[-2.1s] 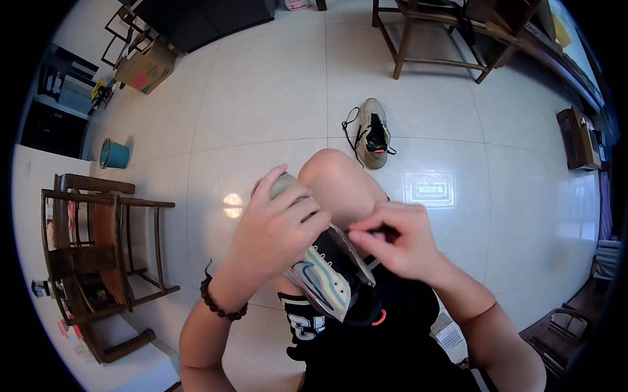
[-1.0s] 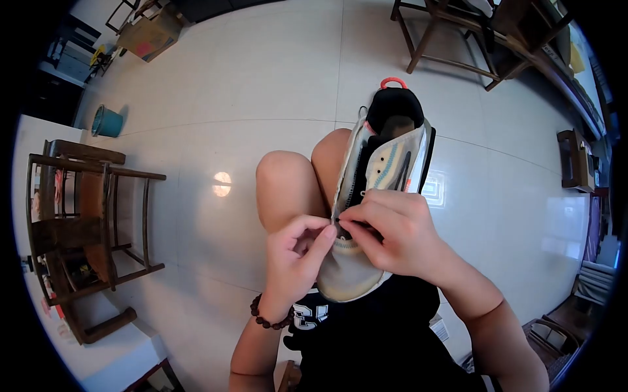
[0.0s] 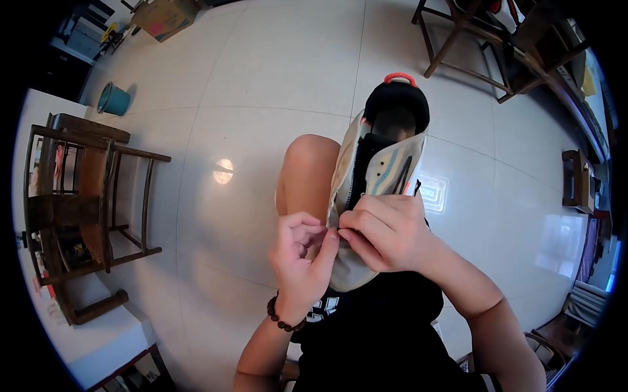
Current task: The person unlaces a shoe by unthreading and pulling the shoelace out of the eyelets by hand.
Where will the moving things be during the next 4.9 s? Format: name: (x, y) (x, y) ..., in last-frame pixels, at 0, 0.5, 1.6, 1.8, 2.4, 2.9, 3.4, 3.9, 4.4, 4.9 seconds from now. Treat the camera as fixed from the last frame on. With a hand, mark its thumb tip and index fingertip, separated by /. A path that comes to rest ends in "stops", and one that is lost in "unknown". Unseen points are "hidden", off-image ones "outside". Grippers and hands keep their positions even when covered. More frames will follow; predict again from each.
beige sneaker with orange heel loop: (378, 178) (353, 164) (359, 167) (360, 168) (360, 166) (359, 168) (358, 168) (357, 169) (355, 175) (355, 175)
black shoelace: (417, 187) (411, 174) (417, 175) (417, 175) (419, 173) (418, 173) (417, 173) (417, 175) (415, 182) (413, 183)
left hand: (332, 230)/(315, 219) (329, 222)/(319, 206) (326, 224)/(324, 228) (327, 221)/(325, 229) (318, 220)/(314, 211) (322, 219)/(317, 216) (326, 217)/(323, 217) (330, 231)/(321, 226) (329, 239)/(327, 234) (329, 238)/(326, 233)
right hand: (347, 232)/(350, 222) (337, 220)/(349, 212) (339, 234)/(342, 220) (341, 233)/(344, 219) (340, 220)/(342, 210) (338, 223)/(338, 212) (341, 224)/(341, 211) (347, 218)/(346, 210) (355, 241)/(354, 234) (352, 240)/(351, 231)

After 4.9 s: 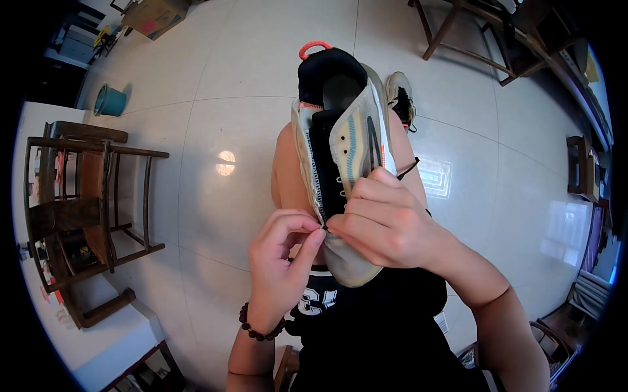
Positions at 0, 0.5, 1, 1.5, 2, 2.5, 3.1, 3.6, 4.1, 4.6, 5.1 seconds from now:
black shoelace: (408, 169) (409, 168) (409, 168) (408, 171) (409, 171) (409, 170) (408, 171) (410, 172) (411, 171) (409, 172) (336, 234)
left hand: (318, 232)/(315, 226) (319, 231)/(316, 225) (319, 233)/(317, 225) (321, 229)/(315, 223) (326, 229)/(324, 219) (326, 231)/(324, 221) (328, 233)/(323, 224) (329, 235)/(329, 226) (329, 232)/(328, 226) (337, 241)/(322, 228) (327, 236)/(319, 230)
right hand: (342, 233)/(340, 224) (342, 234)/(341, 224) (349, 238)/(357, 232) (338, 230)/(342, 227) (343, 235)/(346, 228) (346, 235)/(340, 225) (344, 238)/(329, 218) (350, 237)/(327, 212) (347, 236)/(333, 216) (354, 241)/(341, 222) (378, 245)/(373, 224)

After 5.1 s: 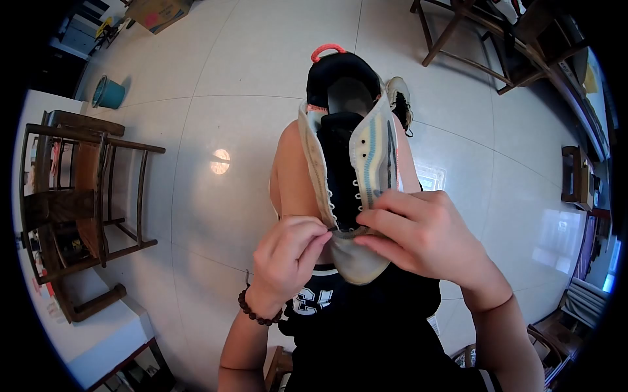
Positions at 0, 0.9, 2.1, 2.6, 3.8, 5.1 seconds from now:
beige sneaker with orange heel loop: (348, 165) (329, 177) (343, 202) (411, 187) outside outside
black shoelace: (336, 231) (318, 230) (330, 232) (317, 227) (379, 290) hidden
left hand: (326, 233)/(319, 227) (308, 234)/(303, 221) (331, 238)/(320, 228) (268, 223)/(265, 216) unknown
right hand: (377, 243)/(373, 222) (357, 228)/(362, 222) (366, 233)/(362, 224) (386, 227)/(383, 217) (519, 166)/(516, 154) unknown

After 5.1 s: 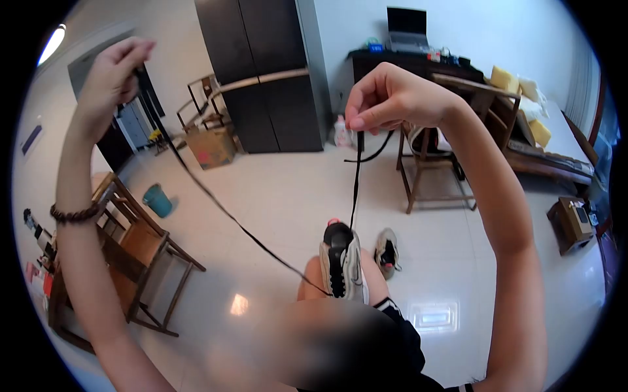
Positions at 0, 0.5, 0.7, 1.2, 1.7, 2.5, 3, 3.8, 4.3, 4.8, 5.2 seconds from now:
black shoelace: (294, 269) (256, 217) (255, 209) (265, 285) (284, 286) (305, 254) (304, 284) (319, 281) stops
left hand: (145, 47)/(148, 56) (180, 3)/(171, 16) outside/(168, 3) outside/(160, 3) (187, 35)/(175, 50) (284, 232)/(278, 249) (276, 285)/(273, 286) (340, 301)/(342, 303) (341, 297)/(340, 294) (348, 294)/(346, 289) (350, 293)/(349, 290)
right hand: (352, 125)/(355, 129) (337, 36)/(339, 39) (320, 8)/(324, 15) outside outside (347, 219)/(347, 218) (347, 279)/(346, 275) (346, 297)/(350, 292) (356, 299)/(348, 286) (359, 298)/(357, 289) (359, 298)/(360, 290)

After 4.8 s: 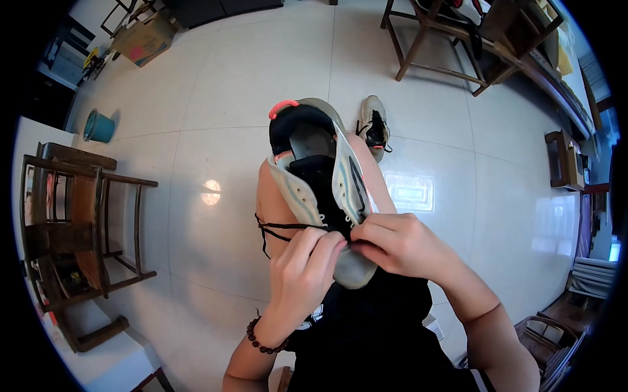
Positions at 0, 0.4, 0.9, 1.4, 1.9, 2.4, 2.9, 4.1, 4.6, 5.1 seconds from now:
black shoelace: (278, 227) (281, 225) (291, 225) (294, 221) (292, 222) (289, 224) (283, 222) (298, 224) (302, 223) (303, 223)
left hand: (340, 244)/(337, 239) (341, 236)/(339, 233) (343, 241)/(344, 233) (342, 237)/(341, 231) (340, 243)/(336, 241) (330, 245)/(330, 239) (328, 233)/(328, 227) (352, 247)/(353, 238) (357, 247)/(354, 236) (349, 249)/(353, 240)
right hand: (360, 251)/(358, 239) (360, 249)/(361, 236) (356, 244)/(362, 231) (361, 246)/(363, 233) (352, 249)/(352, 231) (350, 247)/(368, 234) (348, 230)/(363, 224) (365, 234)/(379, 234) stops

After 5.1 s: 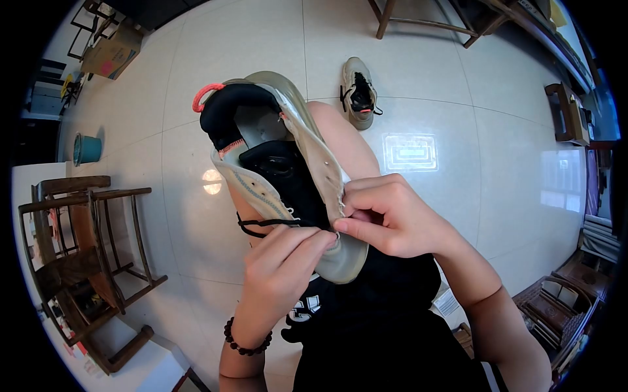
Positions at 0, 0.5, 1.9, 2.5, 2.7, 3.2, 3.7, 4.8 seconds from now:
black shoelace: (265, 222) (267, 222) (271, 221) (268, 221) (268, 220) (271, 219) (344, 231) (338, 238)
right hand: (341, 228)/(356, 225) (348, 244)/(348, 237) (348, 242)/(349, 228) (369, 230)/(371, 221) (346, 242)/(348, 229) (356, 240)/(360, 226) (504, 130)/(500, 123) (355, 252)/(360, 228)

